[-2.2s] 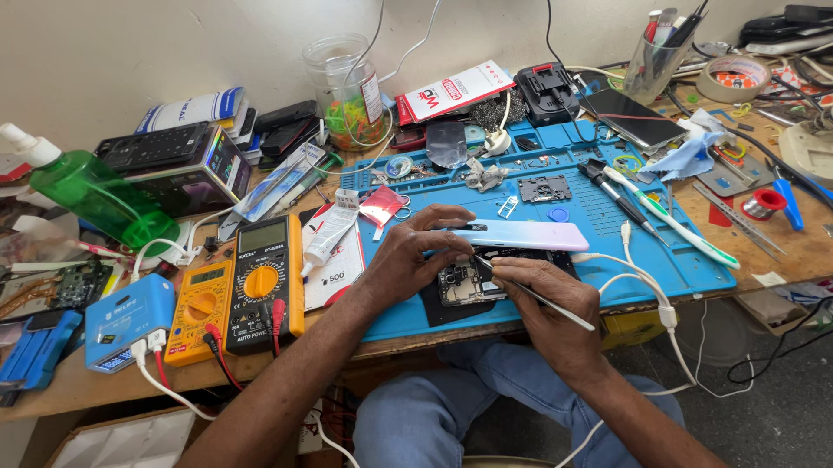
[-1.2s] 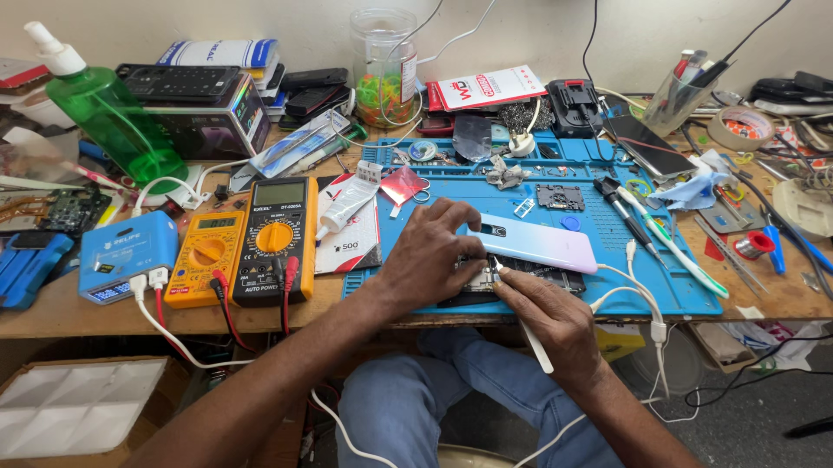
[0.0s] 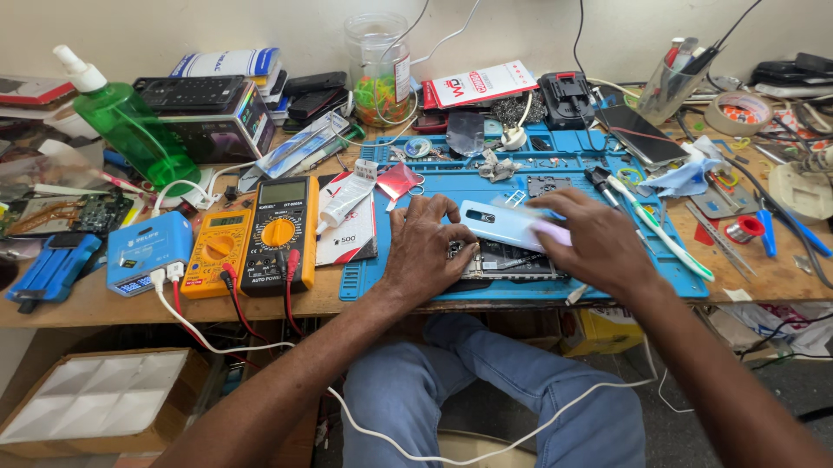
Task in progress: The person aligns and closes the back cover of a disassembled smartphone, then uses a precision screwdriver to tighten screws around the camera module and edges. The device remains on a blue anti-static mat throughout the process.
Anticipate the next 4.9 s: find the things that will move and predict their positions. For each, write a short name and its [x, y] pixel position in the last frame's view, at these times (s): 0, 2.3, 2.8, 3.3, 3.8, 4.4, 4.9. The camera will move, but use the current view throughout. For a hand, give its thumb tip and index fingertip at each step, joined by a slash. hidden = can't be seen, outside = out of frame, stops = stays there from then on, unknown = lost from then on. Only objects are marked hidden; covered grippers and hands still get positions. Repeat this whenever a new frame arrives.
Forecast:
blue-pink phone back cover: [517, 227] hidden hidden [499, 195] [522, 188] [491, 169] [506, 189]
silver tweezers: hidden hidden hidden hidden [582, 276] [718, 247] [602, 199]

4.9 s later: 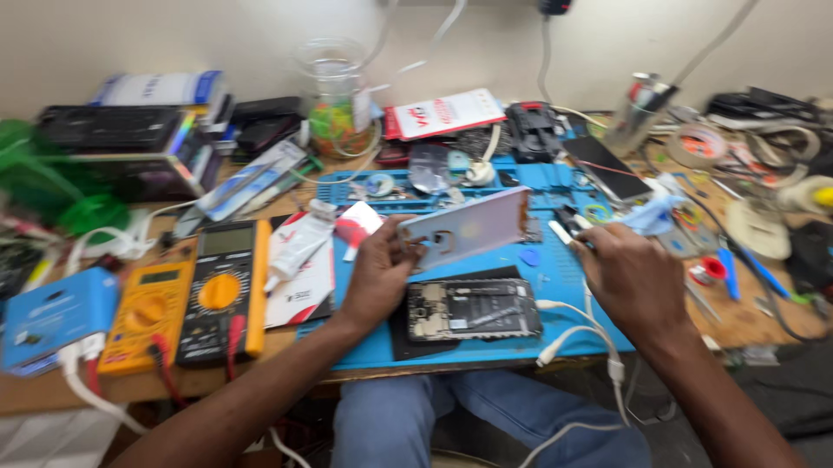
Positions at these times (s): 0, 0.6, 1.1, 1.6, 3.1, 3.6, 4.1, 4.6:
blue-pink phone back cover: [465, 229] [484, 249] [485, 283] [479, 285] [467, 276] [487, 270] [481, 277] [479, 274]
left hand: [427, 245]/[425, 223] [436, 259]/[443, 240] [419, 280]/[453, 262] [405, 287]/[463, 273] [418, 276]/[444, 265] [425, 281]/[446, 263] [418, 280]/[440, 268] [417, 278]/[437, 264]
right hand: [567, 250]/[581, 245] [467, 284]/[464, 273] [471, 319]/[466, 299] [458, 327]/[455, 296] [486, 296]/[475, 266] [475, 304]/[469, 287] [467, 304]/[465, 290] [469, 305]/[451, 279]

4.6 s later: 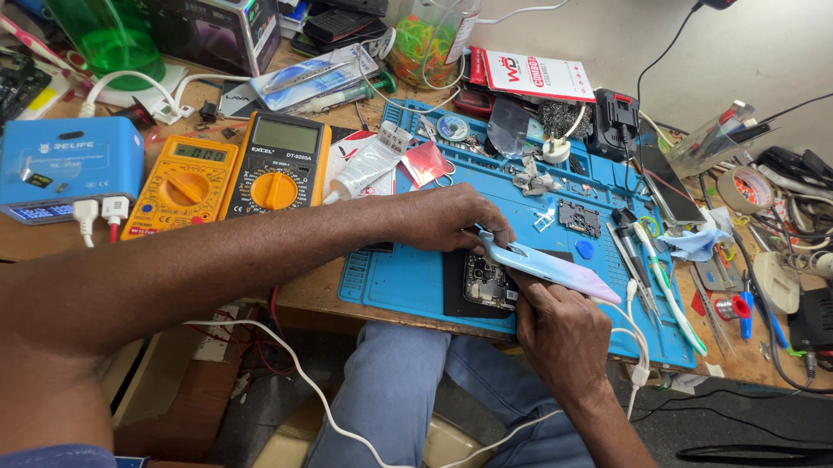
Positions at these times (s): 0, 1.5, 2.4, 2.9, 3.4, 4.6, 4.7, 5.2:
blue-pink phone back cover: [551, 269] [564, 265] [564, 260] [559, 263] [559, 268] [551, 266] [549, 267] [552, 244]
left hand: [479, 254]/[506, 245] [489, 258]/[506, 246] [494, 260]/[508, 237] [467, 309]/[494, 276] [471, 313]/[492, 267] [476, 310]/[497, 276] [477, 312]/[499, 275] [476, 313]/[499, 264]
right hand: [524, 296]/[515, 265] [570, 296]/[573, 280] [534, 269]/[537, 269] [530, 280]/[537, 274] [529, 285]/[536, 277] [523, 290]/[530, 285] stops

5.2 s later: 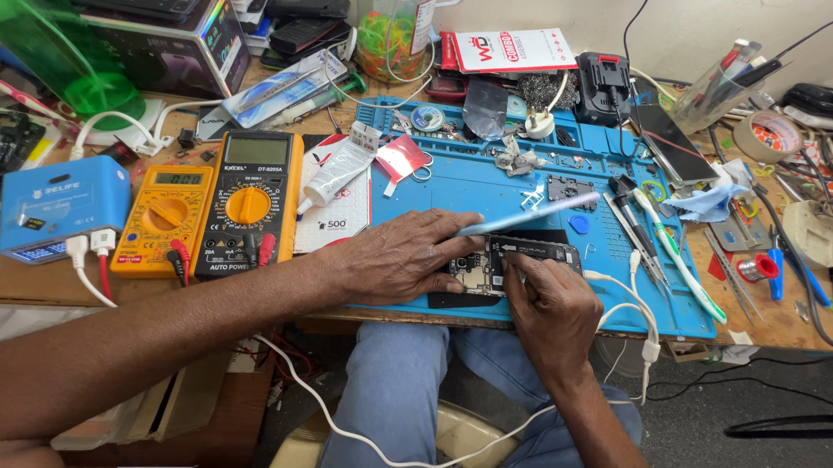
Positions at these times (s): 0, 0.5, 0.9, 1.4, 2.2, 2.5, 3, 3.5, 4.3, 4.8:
blue-pink phone back cover: [528, 214] [532, 224] [528, 235] stops
left hand: [460, 293]/[479, 242] [458, 292]/[475, 243] [455, 294]/[477, 249] [460, 297]/[461, 256] [460, 293]/[469, 255] [456, 292]/[465, 257] [458, 298]/[473, 255] [459, 296]/[476, 254] [462, 298]/[470, 259] [464, 277]/[455, 242]
right hand: [509, 266]/[513, 256] [513, 243]/[515, 242] [508, 258]/[517, 256] [508, 265]/[516, 265] [506, 266]/[515, 266] [507, 265]/[516, 266] [509, 265]/[517, 267] [509, 267]/[517, 267] [543, 281]/[545, 263] [574, 259]/[568, 233]

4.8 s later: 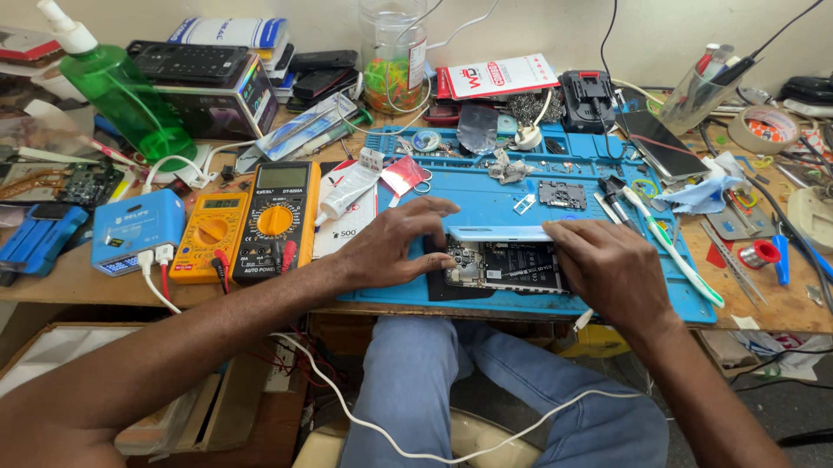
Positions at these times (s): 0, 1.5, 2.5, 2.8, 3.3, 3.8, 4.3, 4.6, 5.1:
black plastic motherboard cover: [562, 195] [566, 198] [471, 185] [468, 230] [503, 249] [498, 248] [495, 257] [496, 252] [539, 263]
white and green toothbrush: [672, 247] [672, 247] [672, 247] [651, 225] [579, 257] [533, 299] [546, 292] [563, 293] [617, 248]
left hand: [453, 269]/[446, 240] [554, 178]/[563, 156] [476, 170]/[479, 157] [450, 163]/[494, 170] [441, 189]/[542, 172] [438, 197]/[541, 183] [432, 201]/[525, 200] [437, 202]/[510, 211] [475, 237]/[525, 238]
right hand: [557, 250]/[548, 226] [588, 191]/[581, 177] [695, 190]/[694, 181] [658, 244]/[661, 223] [588, 310]/[566, 266] [562, 330]/[541, 288] [577, 323]/[558, 283] [574, 338]/[553, 281] [576, 268]/[571, 260]

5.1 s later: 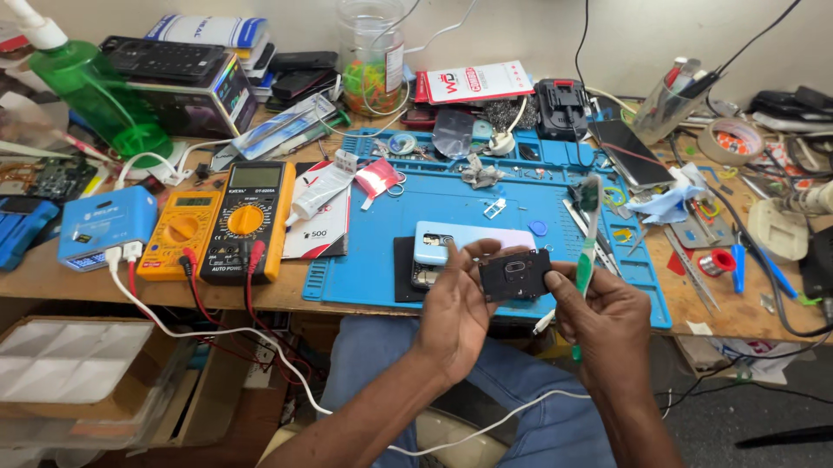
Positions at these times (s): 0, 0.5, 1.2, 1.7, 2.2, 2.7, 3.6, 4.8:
black plastic motherboard cover: [515, 276] [486, 289] [380, 265] [378, 250] [382, 250] [398, 257] stops
white and green toothbrush: [586, 264] [563, 301] [604, 242] stops
left hand: [447, 250]/[497, 251] [432, 263]/[495, 254] [376, 304]/[386, 235] [390, 284]/[378, 219] [394, 283]/[377, 212] [431, 286]/[371, 190] [429, 288]/[381, 191] [429, 291]/[382, 191]
right hand: [547, 282]/[544, 274] [572, 320]/[569, 293] [491, 279]/[480, 219] [478, 284]/[454, 211] [478, 282]/[453, 204] [474, 283]/[455, 206] [476, 283]/[459, 206] [473, 281]/[461, 200]

